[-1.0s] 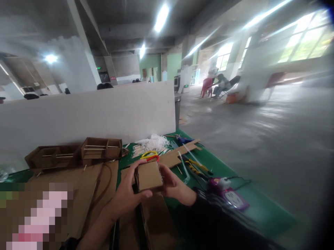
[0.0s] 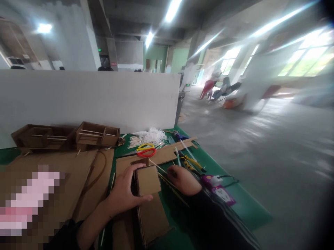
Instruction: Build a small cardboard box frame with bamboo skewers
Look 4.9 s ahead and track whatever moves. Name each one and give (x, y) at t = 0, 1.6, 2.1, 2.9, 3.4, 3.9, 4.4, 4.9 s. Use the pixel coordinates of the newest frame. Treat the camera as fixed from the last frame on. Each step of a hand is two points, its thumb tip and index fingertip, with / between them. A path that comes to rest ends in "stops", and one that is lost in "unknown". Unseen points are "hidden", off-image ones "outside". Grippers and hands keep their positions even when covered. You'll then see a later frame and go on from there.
small cardboard box: (148, 181) (101, 146) (99, 148) (118, 163) (129, 167) (130, 167) (127, 164) (126, 163)
bamboo skewer: (112, 186) hidden hidden (142, 182) (150, 184) (153, 186) stops
left hand: (149, 195)/(142, 166) (110, 153)/(90, 139) (108, 154)/(89, 140) (126, 172)/(104, 151) (135, 175)/(117, 155) (135, 176)/(118, 155) (133, 173)/(116, 153) (132, 172)/(115, 152)
right hand: (169, 173)/(168, 173) (102, 216)/(104, 218) unknown

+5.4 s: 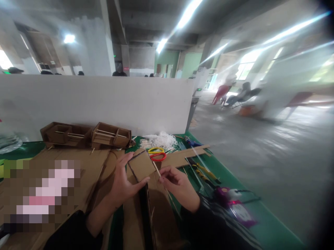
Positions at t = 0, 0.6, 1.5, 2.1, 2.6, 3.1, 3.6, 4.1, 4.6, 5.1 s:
small cardboard box: (140, 166) (142, 168) (146, 172) (151, 175) (141, 166) stops
bamboo skewer: (167, 190) (166, 175) (175, 161) (173, 163) (167, 171) (166, 186) (162, 194) stops
left hand: (146, 176)/(131, 155) (146, 177)/(132, 155) (149, 182)/(137, 155) (152, 187)/(143, 157) (147, 178)/(131, 158) (147, 176)/(131, 156) stops
right hand: (159, 177)/(159, 175) (165, 177)/(161, 175) (173, 173)/(166, 173) (170, 173)/(167, 171) (166, 173)/(163, 169) (163, 177)/(162, 180) (158, 181)/(153, 188) stops

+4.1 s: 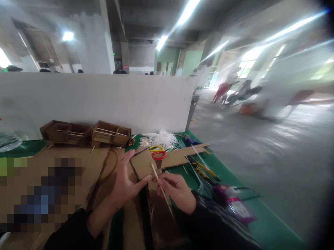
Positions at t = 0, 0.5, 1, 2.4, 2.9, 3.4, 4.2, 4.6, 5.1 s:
bamboo skewer: (162, 192) (162, 192) (162, 191) (186, 161) (169, 163) (176, 158) stops
right hand: (158, 178)/(153, 183) (158, 178)/(154, 183) (158, 179)/(154, 184) (196, 152)/(191, 152) (179, 158)/(176, 160) (186, 154)/(184, 155) stops

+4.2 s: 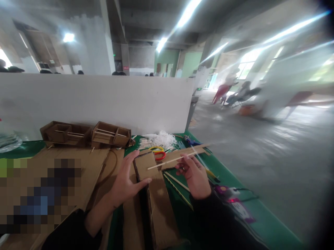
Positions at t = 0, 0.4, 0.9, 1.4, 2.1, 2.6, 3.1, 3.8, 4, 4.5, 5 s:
small cardboard box: (145, 167) (145, 167) (145, 167) (139, 162) (135, 157) stops
bamboo skewer: (175, 160) (174, 160) (174, 160) (180, 176) (154, 183) (155, 181) stops
right hand: (184, 155)/(183, 157) (185, 155)/(182, 156) (185, 156)/(183, 157) (190, 181)/(184, 180) (157, 190)/(156, 193) (157, 191)/(159, 190) stops

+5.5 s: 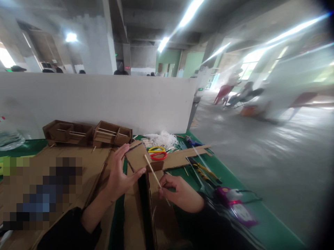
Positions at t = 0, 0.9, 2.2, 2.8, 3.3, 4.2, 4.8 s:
small cardboard box: (138, 158) (171, 190) (167, 207) (169, 212) (170, 214) stops
bamboo skewer: (158, 181) (223, 186) (198, 202) (196, 197) (199, 197) stops
yellow patterned pencil: hidden (187, 198) (187, 198) (187, 198) (187, 198) (187, 198) (195, 201)
left hand: (141, 168)/(127, 147) (180, 208)/(166, 177) (172, 222)/(174, 192) (164, 195)/(166, 198) (165, 195)/(167, 197) (164, 196)/(166, 198) (164, 196)/(165, 199)
right hand: (159, 189)/(161, 192) (226, 196)/(221, 190) (214, 205)/(201, 198) (212, 199)/(198, 194) (212, 199)/(199, 194) (205, 223)/(198, 220) (213, 223)/(207, 220)

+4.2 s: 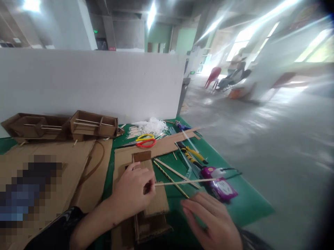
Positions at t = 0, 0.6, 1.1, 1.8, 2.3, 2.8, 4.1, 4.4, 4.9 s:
small cardboard box: (156, 201) (155, 203) (155, 204) (159, 206) (161, 192) (161, 193) (162, 194) stops
bamboo skewer: (185, 182) (184, 182) (185, 182) (173, 170) (151, 156) (153, 160) (148, 167) (149, 167) (150, 171)
yellow patterned pencil: (173, 181) (181, 184) (176, 179) (168, 172) (155, 165) (155, 164) (153, 155) (154, 155) (149, 157)
left hand: (150, 185)/(151, 187) (149, 185)/(150, 188) (149, 185)/(149, 189) (150, 189)/(152, 192) (152, 186)/(150, 182) (151, 185)/(155, 174) (152, 189)/(156, 181) stops
right hand: (189, 206)/(182, 204) (197, 203)/(192, 200) unknown

